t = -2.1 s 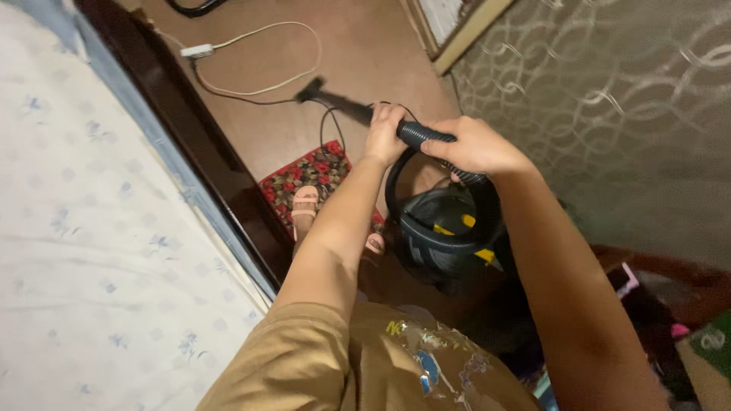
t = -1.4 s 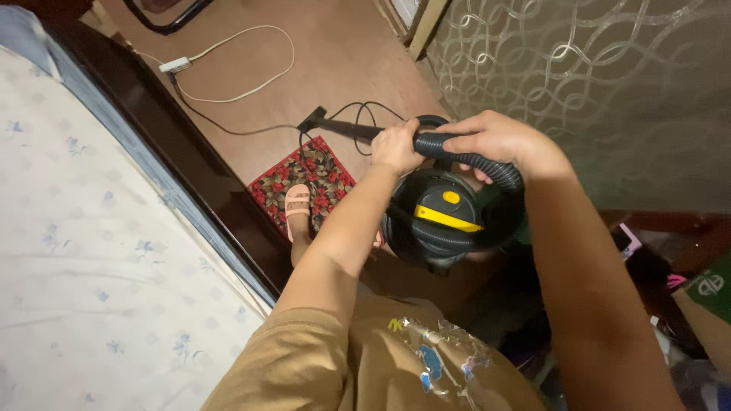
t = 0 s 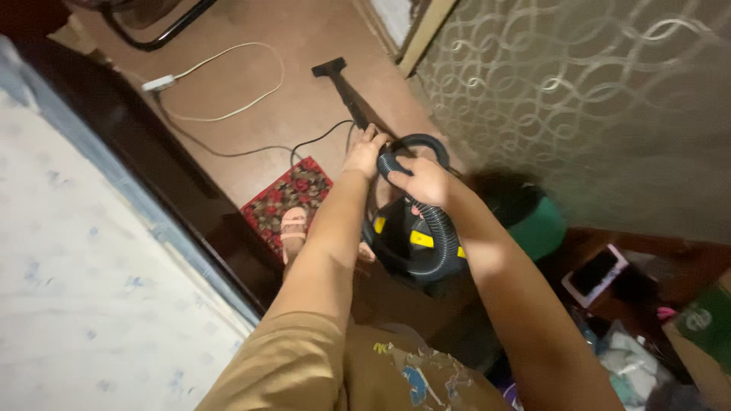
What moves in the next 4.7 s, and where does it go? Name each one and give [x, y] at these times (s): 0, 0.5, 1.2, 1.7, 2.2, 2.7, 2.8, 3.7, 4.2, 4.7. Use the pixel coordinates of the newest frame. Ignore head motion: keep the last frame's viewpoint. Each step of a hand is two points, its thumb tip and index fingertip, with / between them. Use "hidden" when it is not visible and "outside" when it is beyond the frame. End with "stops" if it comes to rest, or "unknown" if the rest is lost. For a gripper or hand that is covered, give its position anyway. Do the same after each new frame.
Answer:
black vacuum wand with ribbed hose: [382, 155] [347, 163] [165, 56] [152, 71] [166, 66] [170, 54] [148, 40] outside outside outside
black vacuum nozzle: [330, 70] [255, 129] [59, 23] [30, 14] [27, 1] [46, 29] [36, 29] outside outside outside
left hand: [387, 151]/[390, 136] [349, 163]/[345, 148] [191, 72]/[180, 45] [165, 82]/[164, 64] [177, 77]/[175, 56] [190, 75]/[179, 61] [175, 62]/[161, 47] [97, 0]/outside outside outside
right hand: [391, 174]/[387, 165] [364, 176]/[360, 171] [150, 59]/[152, 47] [139, 68]/[145, 59] [150, 58]/[159, 54] [148, 40]/[154, 38] [131, 30]/[129, 22] outside outside outside

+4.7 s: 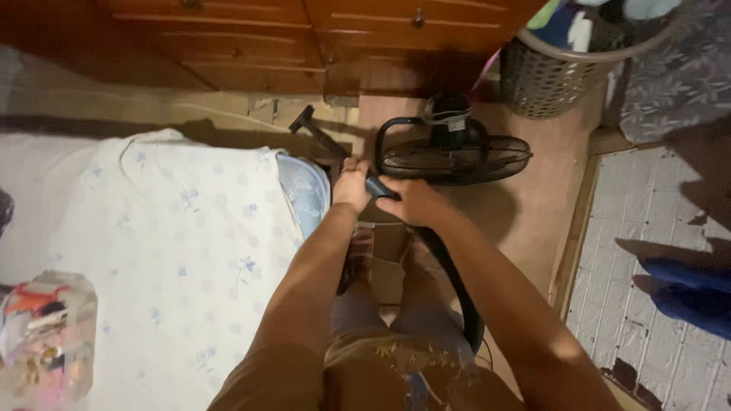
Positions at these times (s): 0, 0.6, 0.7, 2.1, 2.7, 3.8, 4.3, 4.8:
black vacuum wand with ribbed hose: [371, 183] [393, 159] [417, 148] [439, 160] [434, 203] [529, 341] [528, 350] [540, 366]
black vacuum nozzle: [303, 120] [327, 100] [334, 94] [361, 88] [379, 106] [551, 242] [563, 251] [584, 273]
black floor fan: [452, 151] [452, 151] [452, 151] [450, 155] [476, 191] [527, 358] [520, 377] [519, 401]
left hand: [369, 187]/[368, 162] [399, 174]/[398, 147] [421, 168]/[419, 140] [455, 178]/[459, 157] [435, 221]/[445, 195] [518, 358]/[541, 350] [517, 369]/[542, 365] [527, 384]/[551, 385]
right hand: [378, 204]/[380, 177] [416, 170]/[405, 151] [440, 156]/[430, 139] [440, 160]/[439, 159] [464, 193]/[475, 199] [541, 352]/[535, 357] [530, 379]/[526, 386] [531, 404]/outside

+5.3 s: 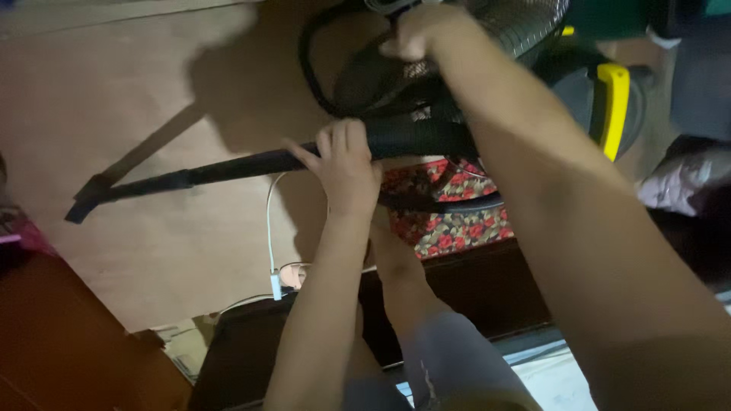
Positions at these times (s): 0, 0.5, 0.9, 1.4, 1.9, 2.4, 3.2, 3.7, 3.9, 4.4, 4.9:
black vacuum wand with ribbed hose: [343, 147] [200, 256] [148, 320] [184, 362] [198, 347] [144, 400] outside outside outside outside outside
black vacuum nozzle: [89, 199] outside [13, 388] outside outside outside outside outside hidden hidden hidden
black floor fan: [445, 46] [360, 161] stops
left hand: [372, 163]/[356, 128] [279, 254]/[206, 247] [218, 334]/[160, 350] [193, 367]/[165, 373] [209, 352]/[165, 361] [187, 360]/[154, 381] outside outside outside outside outside
right hand: [384, 52]/[406, 40] [176, 254]/[197, 242] [154, 316]/[172, 294] [196, 368]/[193, 345] [213, 342]/[194, 331] outside outside outside outside outside outside

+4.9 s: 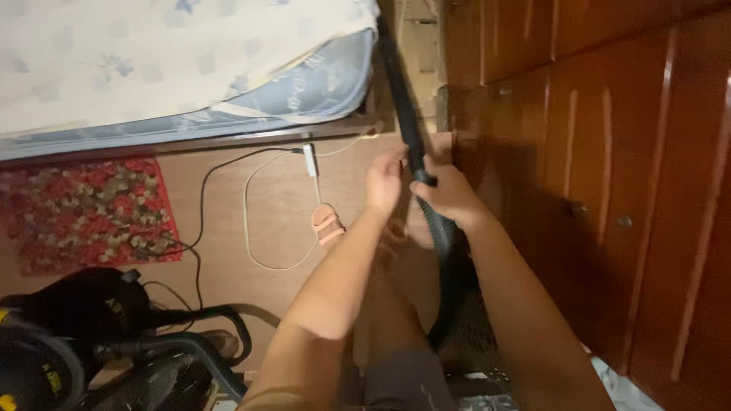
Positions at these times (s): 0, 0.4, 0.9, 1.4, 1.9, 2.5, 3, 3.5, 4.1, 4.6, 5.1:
black vacuum wand with ribbed hose: [415, 154] [444, 183] [441, 164] [478, 165] [491, 204] [498, 257] [501, 292] [498, 301] [525, 311] [523, 283] [514, 249]
black vacuum nozzle: hidden [405, 55] [403, 30] hidden hidden [506, 24] [484, 53] [491, 70] [465, 98] [470, 183] [480, 98]
left hand: [398, 162]/[401, 140] [443, 187]/[441, 184] [441, 163]/[447, 165] [461, 128]/[458, 129] [465, 166]/[500, 189] [522, 70]/[517, 78] [522, 89]/[510, 90] [527, 114]/[522, 124] [505, 104]/[515, 110] [511, 203]/[503, 191] [518, 122]/[508, 119]
right hand: [411, 184]/[419, 166] [440, 154]/[442, 138] [442, 166]/[447, 168] [474, 158]/[493, 115] [482, 84]/[519, 38] [484, 151]/[491, 119] [467, 173]/[479, 161] [474, 150]/[491, 136] [502, 169]/[531, 143] [519, 70]/[581, 40] [514, 175]/[537, 143]

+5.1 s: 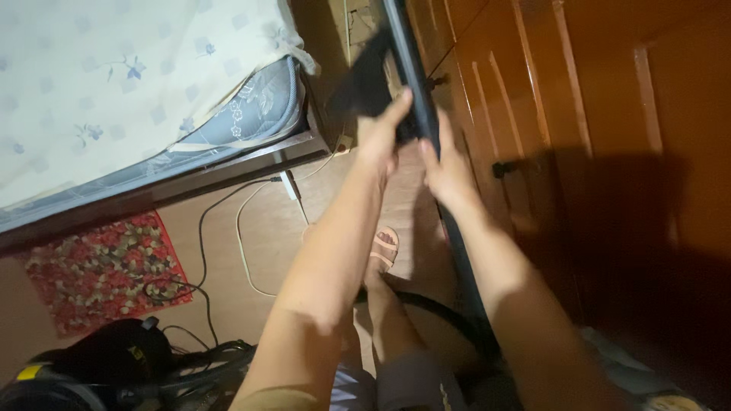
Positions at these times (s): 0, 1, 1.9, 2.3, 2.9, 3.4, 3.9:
black vacuum wand with ribbed hose: [445, 217] [405, 150] [347, 155] [343, 128] [336, 130] [323, 118] [325, 110]
black vacuum nozzle: [370, 86] [331, 60] [356, 110] [336, 89] [339, 77] [296, 76] [303, 70]
left hand: [407, 98]/[405, 98] [389, 85]/[382, 82] [349, 142]/[342, 134] [346, 112]/[339, 104] [352, 104]/[344, 102] [320, 107]/[317, 119] [321, 97]/[320, 111]
right hand: [425, 147]/[443, 114] [404, 159]/[411, 127] [334, 157]/[341, 148] [328, 143]/[347, 127] [327, 121]/[329, 123] [321, 130]/[316, 135] [324, 116]/[317, 119]

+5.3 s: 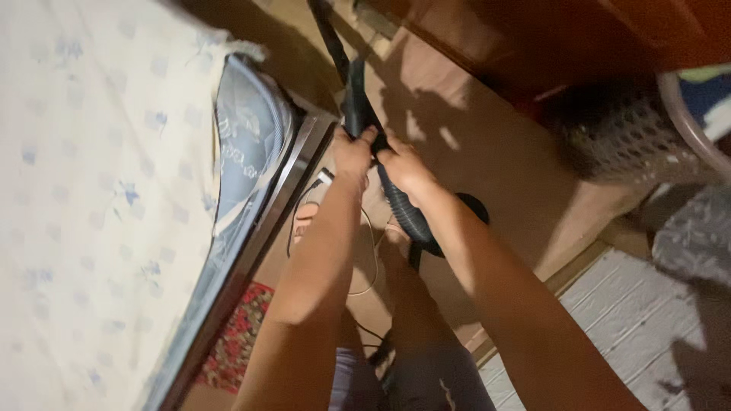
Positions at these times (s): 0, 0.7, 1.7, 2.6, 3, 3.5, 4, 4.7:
black vacuum wand with ribbed hose: [378, 139] [347, 180] [373, 146] [366, 126] [372, 127] [388, 109] [379, 105] [372, 102]
black vacuum nozzle: [356, 97] [326, 109] [349, 101] [332, 79] [339, 76] [366, 65] [346, 53] [330, 57]
left hand: [372, 127]/[359, 127] [344, 149]/[339, 147] [362, 144]/[354, 143] [359, 119]/[353, 121] [363, 124]/[354, 120] [386, 97]/[375, 107] [373, 92]/[378, 113] [361, 97]/[361, 111]
right hand: [381, 151]/[379, 131] [324, 226]/[340, 188] [362, 161]/[376, 143] [355, 141]/[362, 128] [366, 140]/[365, 146] [391, 117]/[377, 141] [390, 101]/[384, 93] [377, 101]/[364, 111]

